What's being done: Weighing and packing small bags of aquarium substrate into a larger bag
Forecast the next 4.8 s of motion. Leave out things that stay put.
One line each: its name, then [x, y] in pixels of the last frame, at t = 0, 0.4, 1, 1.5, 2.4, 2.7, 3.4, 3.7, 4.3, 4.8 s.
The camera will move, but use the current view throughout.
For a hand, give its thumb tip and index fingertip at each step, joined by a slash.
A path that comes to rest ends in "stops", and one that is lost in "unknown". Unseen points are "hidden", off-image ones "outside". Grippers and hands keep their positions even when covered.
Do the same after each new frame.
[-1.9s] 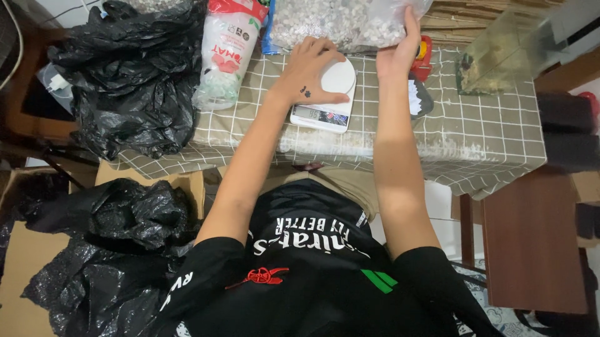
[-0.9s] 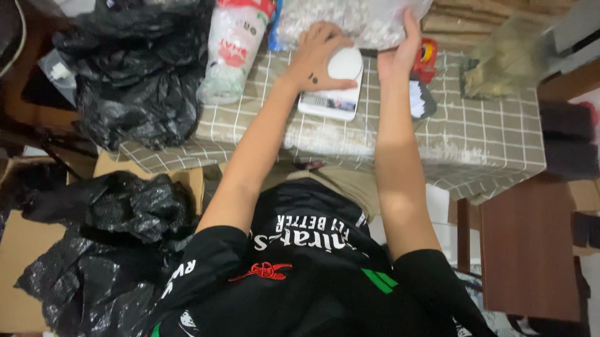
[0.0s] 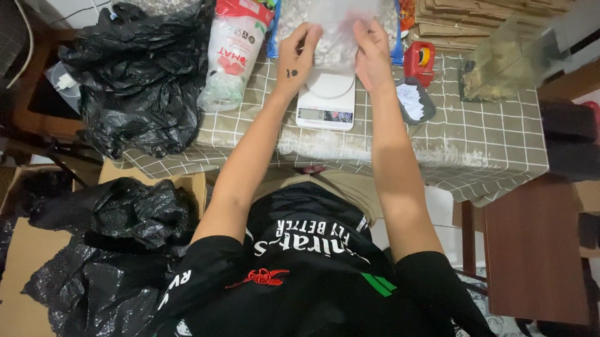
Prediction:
small clear bag of gravel: [336, 39] [333, 40] [343, 28] [338, 22] [328, 30] [327, 34] [342, 36] [328, 31] [332, 41] [326, 35]
left hand: [319, 29]/[318, 45] [316, 27]/[320, 41] [308, 41]/[323, 22] [332, 44]/[334, 32] [319, 33]/outside [317, 33]/outside [336, 50]/[334, 34] [319, 32]/[315, 19] [321, 37]/[324, 31] [309, 34]/[312, 29]
right hand: [355, 24]/[350, 12] [346, 26]/[342, 20] [355, 21]/[354, 18] [352, 23]/[348, 16] [335, 33]/[340, 21] [337, 33]/[338, 18] [356, 24]/[352, 18] [338, 36]/[343, 12] [345, 36]/[348, 29] [338, 39]/[344, 19]

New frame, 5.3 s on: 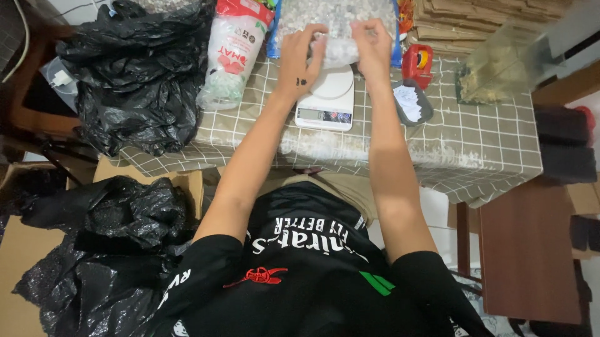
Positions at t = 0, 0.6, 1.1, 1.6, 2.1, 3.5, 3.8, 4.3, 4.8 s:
small clear bag of gravel: [337, 51] [327, 63] stops
black plastic carrier bag: hidden hidden hidden hidden [142, 25] outside outside [355, 25] [339, 16]
left hand: [323, 40]/[328, 37] [322, 41]/[314, 46] [253, 34]/[258, 27] [140, 59]/[118, 39] [126, 59]/[81, 45] [159, 58]/[153, 51] [126, 58]/[126, 44] outside [315, 9]/outside
right hand: [355, 23]/[356, 33] [339, 34]/[346, 50] [339, 23]/[340, 46] [163, 53]/[129, 21] [161, 31]/[152, 17] outside outside [385, 14]/[374, 8] [357, 22]/outside

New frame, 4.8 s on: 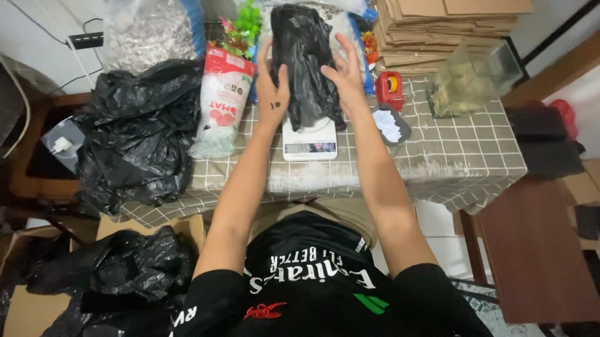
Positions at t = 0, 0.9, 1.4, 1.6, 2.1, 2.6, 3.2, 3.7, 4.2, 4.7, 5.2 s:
black plastic carrier bag: [305, 66] [319, 53] [305, 48] [304, 48] [294, 43] [294, 58] [305, 60] [299, 81] [312, 79] [306, 76] [304, 79]
left hand: [282, 64]/[271, 41] [303, 73]/[305, 69] [290, 76]/[288, 63] [288, 70]/[291, 74] [304, 73]/[291, 47] [282, 61]/[279, 68] [313, 83]/[311, 85] [271, 59]/[271, 54] [286, 72]/[281, 52] [294, 70]/[285, 51] [273, 81]/[275, 72]
right hand: [322, 68]/[339, 37] [334, 57]/[349, 38] [308, 74]/[317, 48] [320, 67]/[320, 63] [313, 70]/[308, 56] [312, 71]/[317, 60] [333, 67]/[334, 49] [305, 80]/[321, 49] [347, 57]/[346, 51] [324, 71]/[329, 55] [328, 71]/[322, 70]

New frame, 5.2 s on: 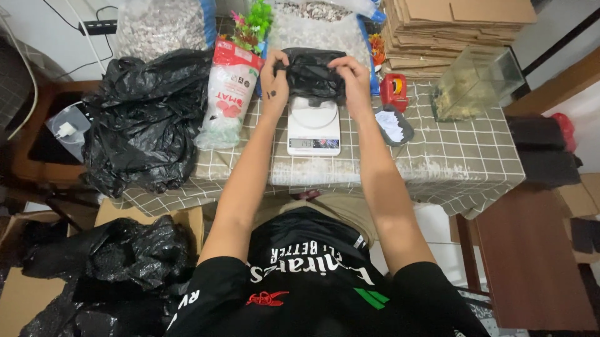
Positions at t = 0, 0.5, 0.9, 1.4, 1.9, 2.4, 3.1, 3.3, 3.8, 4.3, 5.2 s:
small clear bag of gravel: [312, 104] [312, 104] [312, 104] [312, 104] [312, 104] [312, 104] [305, 96] [306, 99] [325, 92] [408, 57] [311, 86]
black plastic carrier bag: [312, 74] [316, 78] [307, 74] [311, 72] [313, 73] [316, 72] [286, 50] [290, 50] [296, 53] [328, 88] [313, 98]
left hand: [282, 74]/[285, 65] [291, 66]/[287, 57] [279, 63]/[271, 54] [288, 69]/[288, 55] [288, 69]/[287, 57] [292, 70]/[306, 66] [263, 70]/[254, 41] [266, 69]/[258, 40] [269, 70]/[265, 40] [304, 76]/[309, 65] [292, 76]/[306, 71]
right hand: [337, 68]/[331, 66] [343, 64]/[340, 57] [332, 68]/[330, 66] [324, 66]/[331, 51] [332, 64]/[330, 60] [332, 70]/[328, 57] [299, 100]/[302, 86] [301, 107]/[303, 93] [320, 103]/[323, 89] [413, 56]/[430, 57] [303, 87]/[307, 79]

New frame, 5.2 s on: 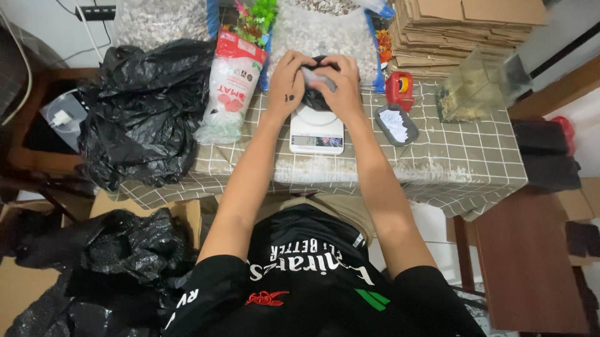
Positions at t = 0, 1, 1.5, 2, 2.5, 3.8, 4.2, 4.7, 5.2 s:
black plastic carrier bag: [320, 92] [339, 66] [326, 60] [340, 61] [339, 61] [332, 64] [319, 52] [326, 46] [338, 58]
left hand: [299, 68]/[314, 64] [305, 71]/[311, 61] [293, 66]/[299, 61] [315, 65]/[315, 63] [280, 42]/[275, 26] [305, 56]/[310, 62] [281, 48]/[277, 46] [292, 54]/[301, 58] [310, 66]/[308, 75]
right hand: [310, 81]/[314, 73] [380, 51]/[378, 33] [329, 87]/[335, 66] [347, 65]/[357, 48] [350, 64]/[361, 54] [371, 50]/[385, 39] [388, 45]/[398, 41] [361, 53]/[365, 52] [365, 52]/[379, 31]

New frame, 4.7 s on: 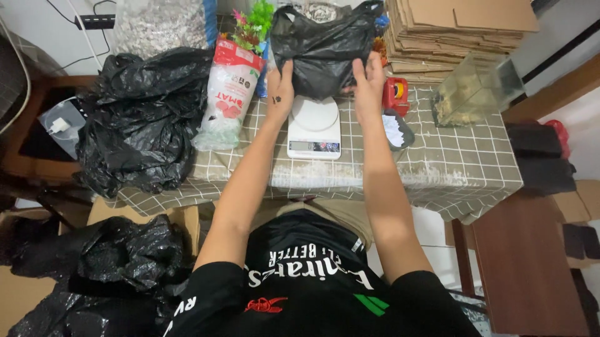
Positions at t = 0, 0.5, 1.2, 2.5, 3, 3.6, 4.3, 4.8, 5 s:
black plastic carrier bag: [321, 51] [333, 63] [315, 73] [329, 48] [316, 36] [316, 44] [283, 47] [312, 43] [317, 40]
left hand: [287, 60]/[297, 64] [305, 71]/[303, 80] [301, 62]/[308, 55] [328, 83]/[325, 79] [307, 64]/[305, 55] [312, 45]/[297, 53] [293, 59]/[293, 58] [312, 63]/[297, 43] [312, 65]/[308, 50]
right hand: [355, 58]/[360, 57] [360, 57]/[372, 37] [339, 65]/[342, 51] [371, 58]/[379, 48] [353, 59]/[354, 51] [353, 54]/[351, 59] [312, 77]/[322, 52] [332, 68]/[330, 54] [340, 64]/[330, 50]

